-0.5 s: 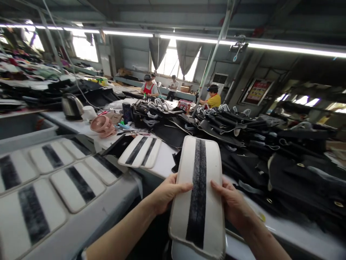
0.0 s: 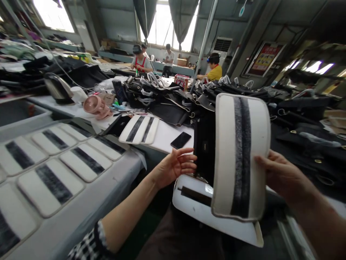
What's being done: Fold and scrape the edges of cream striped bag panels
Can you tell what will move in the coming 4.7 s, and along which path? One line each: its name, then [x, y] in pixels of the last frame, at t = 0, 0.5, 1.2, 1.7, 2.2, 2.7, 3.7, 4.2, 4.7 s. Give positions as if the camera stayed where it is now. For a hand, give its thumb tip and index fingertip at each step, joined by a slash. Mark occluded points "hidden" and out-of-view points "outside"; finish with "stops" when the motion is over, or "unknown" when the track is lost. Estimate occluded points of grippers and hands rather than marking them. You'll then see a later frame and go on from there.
cream panel with black stripe: [241, 156] [252, 169] [234, 194] [215, 202] [212, 199] [215, 201] [218, 202] stops
black bag with cream-rimmed base: [208, 199] [210, 208] [211, 215] [214, 219] [215, 212] [215, 211] [216, 211] stops
right hand: [254, 157]/[246, 151] [275, 178]/[263, 171] [239, 188]/[237, 193] [217, 194]/[211, 194] [200, 205]/[194, 187] [188, 202]/[184, 184] [187, 203]/[184, 184] [187, 203]/[185, 184] [188, 202]/[188, 180]

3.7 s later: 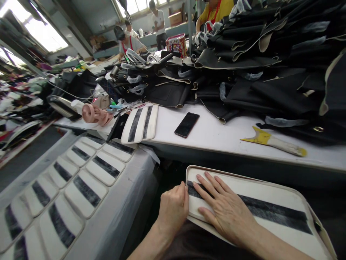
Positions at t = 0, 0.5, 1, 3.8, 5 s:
cream panel with black stripe: [246, 207] [248, 208] [249, 204] [239, 204] [233, 202]
black bag with cream-rimmed base: [246, 216] [247, 216] [248, 213] [230, 208] [226, 208]
left hand: [191, 189]/[192, 189] [187, 184]/[184, 186] [194, 186]/[183, 182] outside/[333, 244] [309, 243]/[313, 223]
right hand: [201, 207]/[194, 184] [202, 207]/[194, 184] [202, 206]/[197, 180] [338, 221]/[290, 203] [335, 245]/[316, 222]

